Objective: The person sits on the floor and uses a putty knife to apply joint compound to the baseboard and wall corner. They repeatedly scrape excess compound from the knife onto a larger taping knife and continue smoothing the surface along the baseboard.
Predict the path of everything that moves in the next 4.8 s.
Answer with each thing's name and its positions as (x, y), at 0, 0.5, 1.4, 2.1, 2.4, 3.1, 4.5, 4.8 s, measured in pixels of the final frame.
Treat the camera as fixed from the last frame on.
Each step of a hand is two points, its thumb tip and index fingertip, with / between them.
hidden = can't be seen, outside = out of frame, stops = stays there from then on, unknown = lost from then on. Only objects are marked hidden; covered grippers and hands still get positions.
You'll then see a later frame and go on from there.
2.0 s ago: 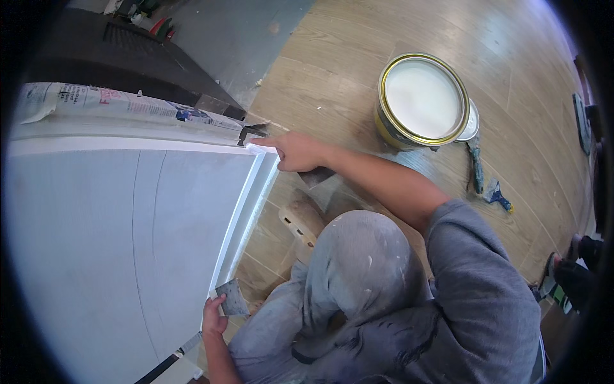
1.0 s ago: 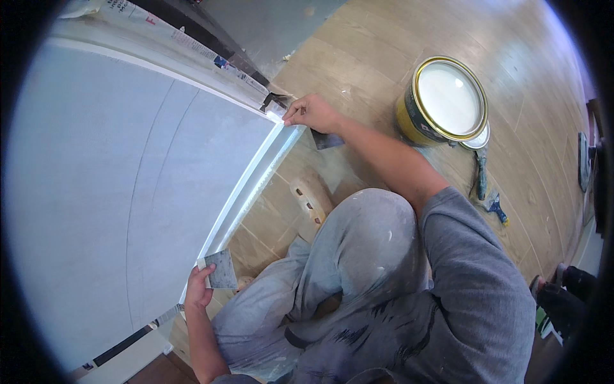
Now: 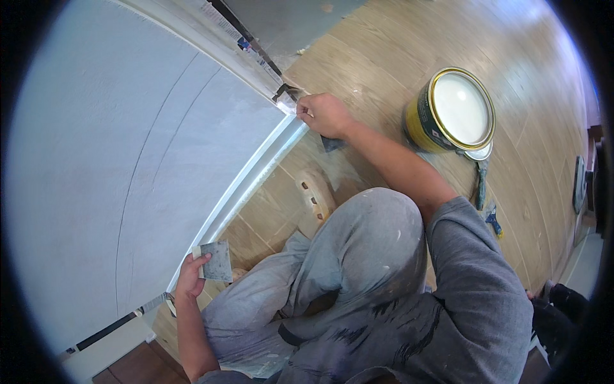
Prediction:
mottled steel scraper with cream grip: (214, 261) (214, 261) (240, 220) (346, 210) (391, 155) (485, 66) (294, 220) (234, 218)
dark steel scraper with cream grip: (332, 140) (363, 155) (461, 213) (465, 91) (488, 89) (536, 94) (441, 168) (406, 131)
left hand: (208, 256)/(208, 249) (210, 254)/(210, 247) (221, 224)/(225, 206) (331, 213)/(331, 192) (389, 158)/(380, 140) (472, 52)/(479, 53) (259, 210)/(280, 196) (200, 224)/(213, 208)
right hand: (303, 115)/(303, 114) (331, 122)/(340, 125) (467, 208)/(460, 196) (472, 104)/(473, 90) (493, 95)/(492, 87) (541, 113)/(543, 96) (452, 172)/(424, 119) (421, 145)/(413, 87)

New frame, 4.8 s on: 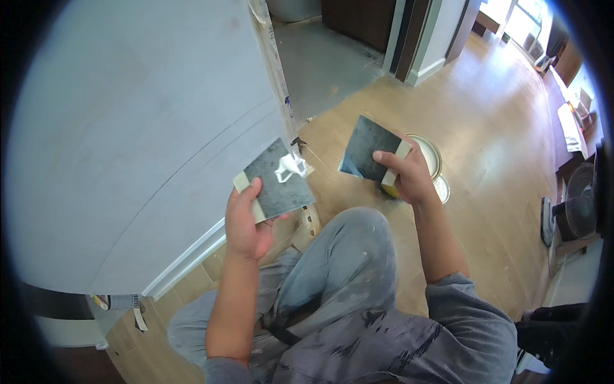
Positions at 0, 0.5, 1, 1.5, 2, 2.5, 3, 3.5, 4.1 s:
mottled steel scraper with cream grip: (275, 180) (229, 205) (251, 168) (283, 179) (264, 197) (228, 230) (194, 262) (198, 261) (208, 242)
dark steel scraper with cream grip: (373, 152) (313, 148) (330, 157) (324, 181) (343, 154) (332, 157) (308, 162) (306, 164) (301, 157)
left hand: (253, 179)/(263, 172) (224, 190)/(239, 191) (251, 188)/(242, 167) (281, 194)/(287, 177) (245, 211)/(263, 194) (214, 235)/(220, 217) (189, 271)/(184, 253) (193, 270)/(186, 252) (206, 252)/(198, 235)
right hand: (380, 155)/(378, 131) (319, 155)/(306, 139) (336, 152)/(323, 141) (329, 166)/(307, 159) (354, 146)/(334, 136) (336, 149)/(333, 148) (309, 153)/(310, 155) (304, 154)/(307, 159) (300, 149)/(301, 152)

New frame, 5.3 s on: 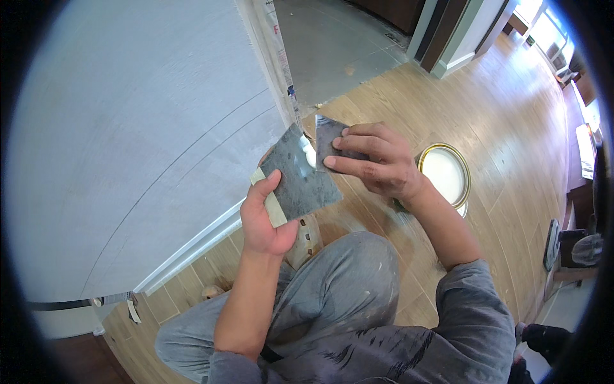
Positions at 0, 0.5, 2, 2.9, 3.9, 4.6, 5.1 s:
mottled steel scraper with cream grip: (296, 178) (292, 190) (211, 216) (199, 227) (202, 240) stops
dark steel scraper with cream grip: (340, 145) (339, 148) (314, 155) (301, 155) (305, 147) (309, 159) (306, 144)
left hand: (270, 171)/(281, 148) (271, 179)/(287, 157) (199, 213)/(211, 211) (188, 226)/(204, 218) (189, 239)/(205, 233) (193, 236)/(211, 230) (191, 236)/(206, 237)
right hand: (349, 165)/(328, 165) (367, 158)/(341, 168) (311, 145)/(312, 148) (300, 144)/(301, 150) (315, 157)/(298, 149) (322, 171)/(304, 161) (316, 158)/(299, 149)

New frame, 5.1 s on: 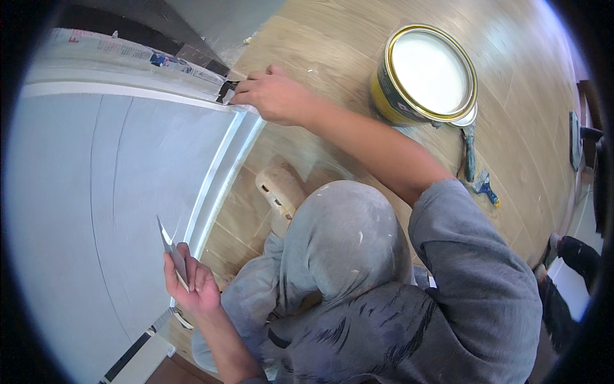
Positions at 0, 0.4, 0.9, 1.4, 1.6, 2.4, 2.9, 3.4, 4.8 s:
mottled steel scraper with cream grip: (174, 254) (172, 255) (171, 255) (169, 255) (170, 254) (167, 249) (120, 235) (80, 290) (181, 324)
dark steel scraper with cream grip: (240, 92) (243, 86) (246, 87) (244, 88) (249, 90) (280, 100) (106, 184) (136, 280) (139, 287)
left hand: (163, 257)/(174, 253) (162, 257)/(171, 251) (162, 257)/(171, 252) (159, 257)/(168, 248) (160, 256)/(170, 248) (154, 249)/(165, 237) (100, 250)/(107, 234) (73, 302)/(76, 290) (166, 323)/(168, 320)
right hand: (259, 101)/(236, 102) (252, 112)/(238, 107) (266, 102)/(244, 100) (262, 100)/(240, 105) (274, 103)/(252, 110) (283, 106)/(261, 106) (144, 195)/(76, 136) (145, 286)/(102, 245) (121, 276)/(120, 275)

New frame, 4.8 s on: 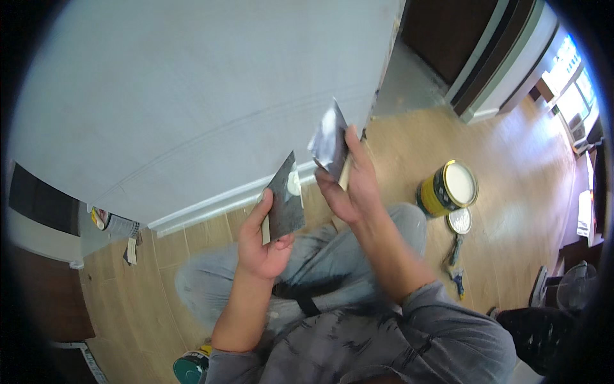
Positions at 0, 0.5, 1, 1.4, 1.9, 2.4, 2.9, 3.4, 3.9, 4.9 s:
mottled steel scraper with cream grip: (284, 200) (200, 181) (220, 197) (306, 182) (298, 197) (258, 287) (250, 258) (248, 265) (248, 252) (247, 225)
dark steel scraper with cream grip: (331, 144) (385, 119) (343, 165) (360, 143) (344, 205) (300, 286) (359, 201) (270, 193) (214, 209) (274, 185)
left hand: (260, 191)/(280, 187) (213, 179)/(216, 179) (237, 190)/(235, 202) (284, 185)/(297, 175) (279, 206)/(293, 192) (270, 305)/(269, 308) (233, 282)/(259, 268) (229, 269)/(235, 241) (219, 238)/(216, 200) (227, 225)/(236, 206)
right hand: (350, 128)/(328, 128) (402, 112)/(382, 103) (361, 157)/(341, 145) (369, 162)/(373, 136) (345, 203)/(333, 183) (307, 273)/(276, 264) (380, 187)/(345, 185) (301, 168)/(263, 166) (255, 185)/(224, 164) (299, 198)/(262, 204)

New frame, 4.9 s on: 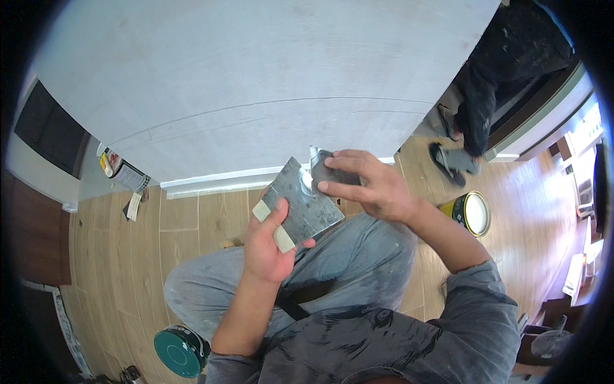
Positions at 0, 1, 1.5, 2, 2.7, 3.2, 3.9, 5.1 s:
mottled steel scraper with cream grip: (296, 204) (227, 215) (152, 251) (158, 254) (160, 252) (160, 252) (129, 259) (133, 275)
dark steel scraper with cream grip: (335, 171) (400, 178) (374, 183) (378, 173) (366, 180) (370, 169) (363, 183) (379, 177)
left hand: (278, 199)/(286, 182) (218, 207)/(222, 201) (143, 253)/(150, 244) (150, 251)/(156, 245) (149, 251)/(156, 246) (149, 252)/(158, 245) (120, 261)/(124, 252) (127, 279)/(128, 270)
right hand: (352, 189)/(323, 186) (409, 181)/(405, 166) (380, 183)/(377, 183) (374, 165)/(378, 164) (367, 180)/(364, 181) (364, 163)/(366, 165) (363, 182)/(361, 181) (386, 176)/(383, 172)

